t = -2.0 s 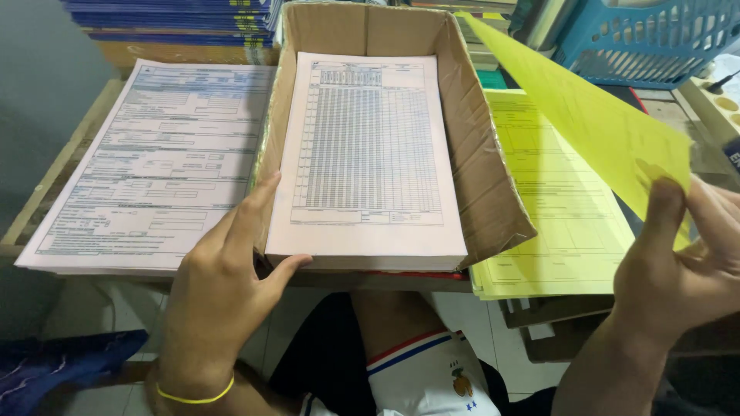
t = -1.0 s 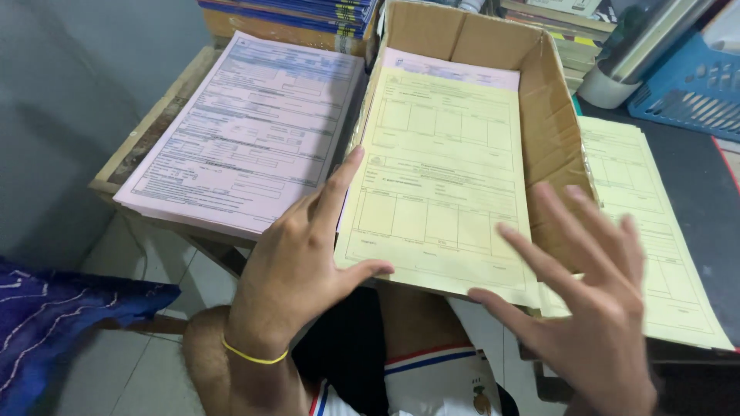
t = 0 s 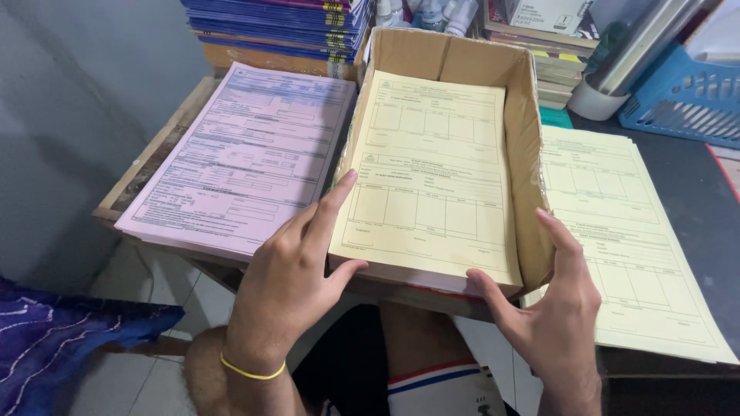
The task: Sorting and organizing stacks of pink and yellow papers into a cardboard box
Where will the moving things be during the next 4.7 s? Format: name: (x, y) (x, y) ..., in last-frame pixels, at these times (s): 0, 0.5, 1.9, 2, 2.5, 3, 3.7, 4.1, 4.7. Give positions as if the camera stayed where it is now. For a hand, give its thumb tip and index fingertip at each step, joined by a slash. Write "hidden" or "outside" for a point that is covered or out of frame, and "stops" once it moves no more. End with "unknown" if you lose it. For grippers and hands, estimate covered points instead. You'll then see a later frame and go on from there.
pink form with blue smudge: (249, 148) (249, 148) (249, 152) (243, 145) (388, 160) (433, 176) (434, 167) stops
yellow printed form: (613, 225) (613, 225) (613, 225) (613, 225) (613, 225) (613, 225) (613, 225) (613, 225) (653, 220)
left hand: (365, 271)/(350, 174) (378, 274)/(339, 169) (192, 241)/(220, 175) (195, 224)/(206, 173) (414, 236)/(434, 229) (456, 283)/(481, 257) (363, 265)/(348, 180) (363, 264)/(362, 184) (376, 255)/(361, 178)
right hand: (474, 277)/(545, 215) (472, 284)/(548, 214) (473, 279)/(550, 214) (473, 282)/(550, 214) (544, 279)/(544, 216) (507, 294)/(547, 216) (483, 290)/(557, 217) (497, 297)/(567, 215) (616, 341)/(596, 314)

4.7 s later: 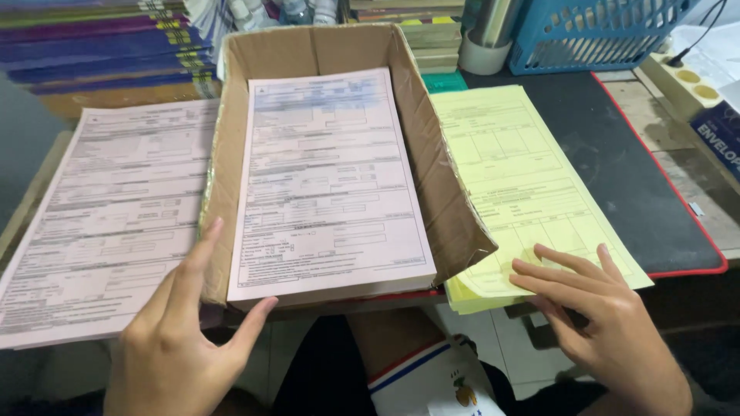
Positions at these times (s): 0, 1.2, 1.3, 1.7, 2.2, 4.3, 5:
yellow printed form: (520, 185) (408, 158) (380, 158) (296, 188) (306, 179) (317, 190) (317, 190)
pink printed form: (121, 214) (121, 214) (121, 214) (121, 214) (121, 214) (143, 237) (141, 268)
left hand: (268, 296)/(214, 223) (278, 306)/(196, 218) (284, 319)/(191, 222) (287, 327)/(195, 220) (262, 305)/(202, 222) (125, 300)/(105, 293) (173, 353)/(173, 332)
right hand: (532, 302)/(509, 281) (404, 249)/(375, 245) (354, 273)/(324, 261) (302, 321)/(274, 276) (400, 292)/(398, 214) unknown

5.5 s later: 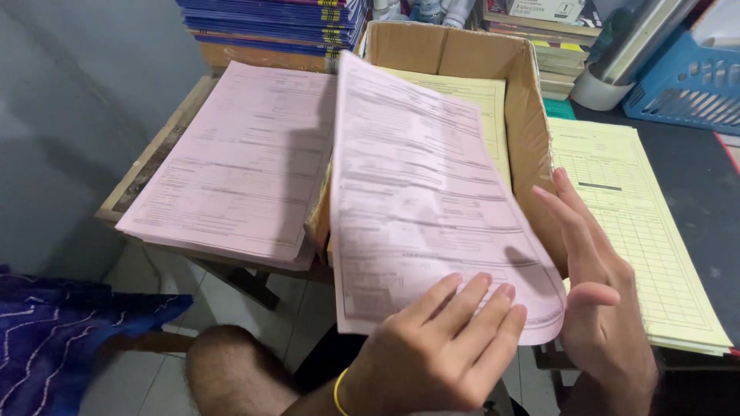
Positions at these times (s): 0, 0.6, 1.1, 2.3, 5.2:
pink printed form: (425, 202) (433, 179) (434, 167) (440, 163) (440, 163)
yellow grid form with black bar: (624, 225) (624, 225) (624, 225) (624, 225) (662, 193)
left hand: (509, 320)/(515, 311) (440, 316)/(450, 223) (366, 269)/(344, 168) (377, 267)/(362, 168) (334, 309)/(271, 223)
right hand: (600, 297)/(536, 192) (485, 310)/(518, 221) (483, 276)/(516, 220) (562, 330)/(606, 235) outside

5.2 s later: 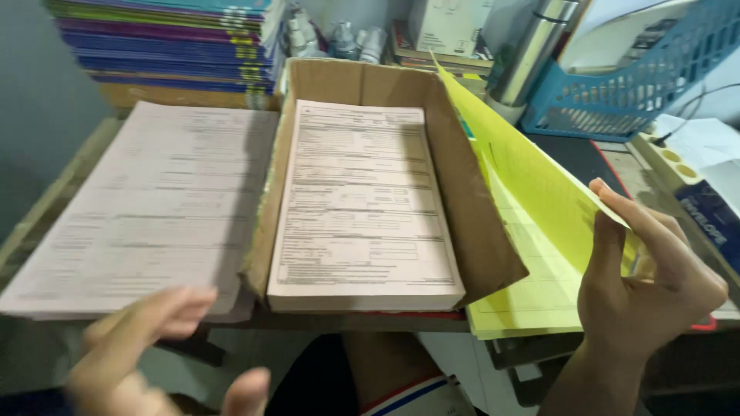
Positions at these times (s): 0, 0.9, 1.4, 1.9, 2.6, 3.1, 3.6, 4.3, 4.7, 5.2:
yellow grid form with black bar: (543, 196) (372, 218) (369, 200) (371, 191) (365, 193) stops
faded pink form: (156, 202) (156, 202) (156, 202) (156, 202) (156, 202) (156, 202) (163, 195) (233, 140) (234, 181) (189, 192)
left hand: (266, 350)/(190, 270) (273, 307)/(278, 330) (320, 316)/(291, 239) (313, 299)/(298, 218) (277, 284)/(259, 244) (208, 285)/(171, 250) (108, 313)/(136, 233) (148, 257)/(186, 213) (176, 260)/(192, 234) (160, 308)/(191, 257)
right hand: (612, 203)/(606, 189) (425, 335)/(427, 256) (431, 296)/(468, 220) (425, 295)/(488, 214) (423, 279)/(472, 223) (424, 278)/(468, 223) (428, 288)/(468, 226) stops

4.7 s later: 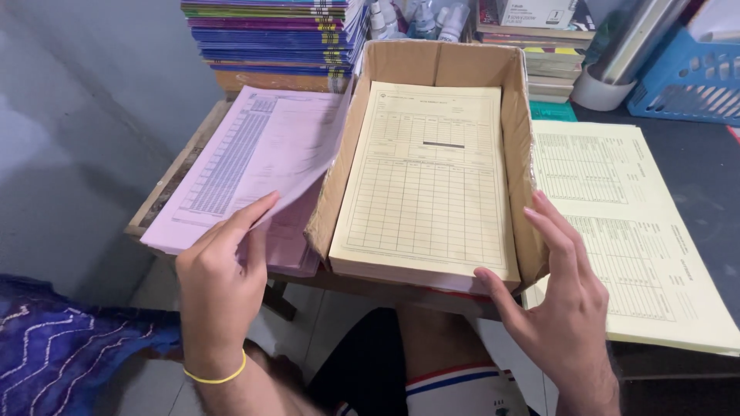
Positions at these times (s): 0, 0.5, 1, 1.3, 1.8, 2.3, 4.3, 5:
faded pink form: (310, 156) (275, 165) (293, 160) (383, 169) (425, 183) (427, 177) stops
yellow form with two tables: (619, 222) (619, 222) (619, 222) (619, 222) (619, 222) (619, 222) (629, 175) (444, 178)
left hand: (259, 219)/(272, 198) (247, 257)/(273, 219) (239, 210)/(253, 193) (422, 242)/(442, 232) (467, 280)/(479, 248) (366, 282)/(337, 185) (374, 275)/(327, 177) (395, 307)/(327, 174)
right hand: (481, 271)/(529, 211) (483, 271)/(528, 211) (481, 269)/(528, 210) (534, 277)/(529, 208) (480, 289)/(529, 212) (474, 285)/(531, 215) (736, 241)/(723, 247) (429, 275)/(401, 261)

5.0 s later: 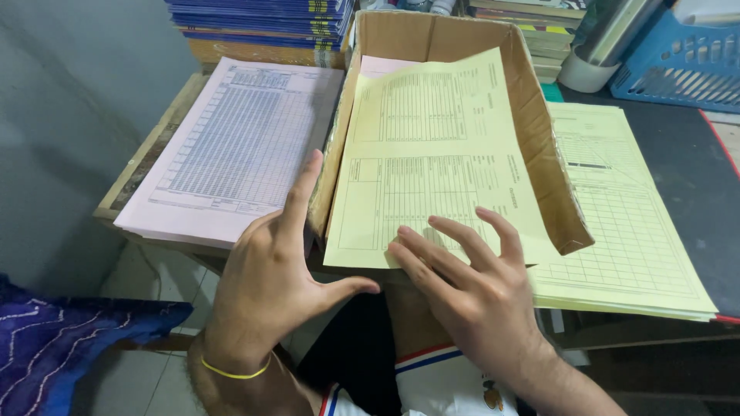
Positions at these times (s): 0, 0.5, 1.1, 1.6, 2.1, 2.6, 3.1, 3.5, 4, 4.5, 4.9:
yellow form with two tables: (437, 159) (420, 149) (416, 158) (416, 158) (416, 158) (416, 158) (416, 158) hidden hidden hidden hidden
pink sheet with dense table: (243, 144) (243, 144) (243, 144) (236, 146) (234, 157) (411, 158) (421, 177) (416, 163) (409, 161) stops
yellow grid form with black bar: (613, 202) (613, 202) (613, 202) (613, 202) (613, 202) (613, 202) (613, 202) (613, 202) (613, 202) (607, 215) (608, 221)
left hand: (385, 294)/(313, 154) (354, 256)/(328, 162) (278, 210)/(235, 167) (238, 234)/(244, 180) (222, 194)/(227, 169) (467, 257)/(475, 253) (440, 313)/(433, 216) (351, 267)/(317, 171) (335, 268)/(315, 178) (328, 270)/(309, 185) (326, 267)/(308, 182)
right hand: (422, 261)/(392, 247) (491, 264)/(546, 197) (503, 241)/(542, 195) (502, 244)/(534, 196) unknown

